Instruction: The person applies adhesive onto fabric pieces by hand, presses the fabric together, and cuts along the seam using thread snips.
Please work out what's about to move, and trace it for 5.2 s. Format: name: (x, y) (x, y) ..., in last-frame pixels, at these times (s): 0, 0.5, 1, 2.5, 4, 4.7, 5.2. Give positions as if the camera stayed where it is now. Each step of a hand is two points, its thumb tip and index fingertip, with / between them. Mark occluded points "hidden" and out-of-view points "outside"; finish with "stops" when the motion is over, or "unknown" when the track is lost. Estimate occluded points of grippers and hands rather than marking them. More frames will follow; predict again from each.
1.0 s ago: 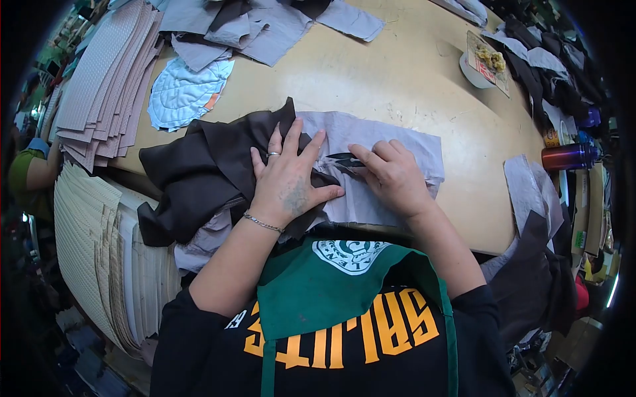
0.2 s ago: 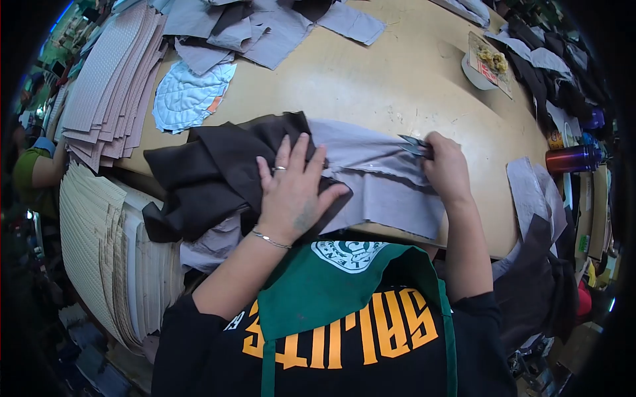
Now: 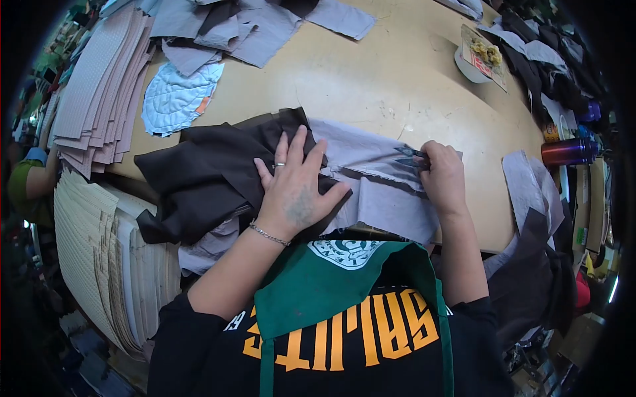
black thread snips: (415, 157) (376, 164) (373, 170) (342, 186) (367, 178) (378, 153) (387, 137)
dark brown and lavender sewn fabric: (286, 177) (286, 176) (285, 177) (273, 177) (275, 181) (274, 181) (280, 177)
left hand: (346, 188)/(319, 143) (343, 201)/(324, 136) (339, 203)/(324, 136) (325, 208)/(329, 147) (335, 202)/(324, 143) (335, 202)/(321, 142) (323, 191)/(316, 161)
right hand: (423, 162)/(425, 156) (388, 175)/(377, 151) (388, 181)/(375, 159) (345, 184)/(337, 175) (387, 187)/(367, 164) (376, 168)/(383, 144) (378, 156)/(388, 137)

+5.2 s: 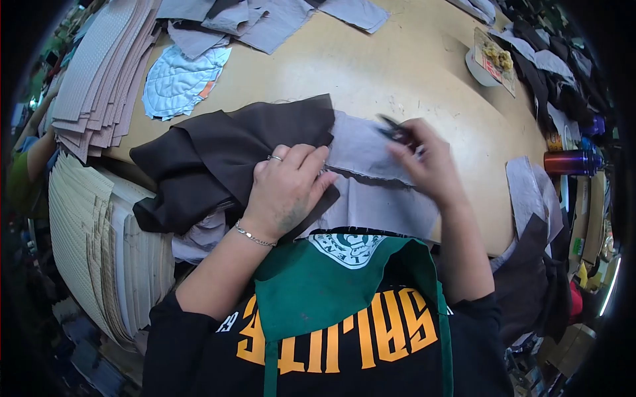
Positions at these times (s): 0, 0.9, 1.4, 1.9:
black thread snips: (397, 132) (360, 165) (346, 169) (347, 169)
left hand: (329, 184)/(324, 153) (322, 199)/(318, 143) unknown
right hand: (387, 151)/(397, 133) (371, 180)/(365, 158) (362, 181)/(352, 162) (356, 186)/(349, 164)

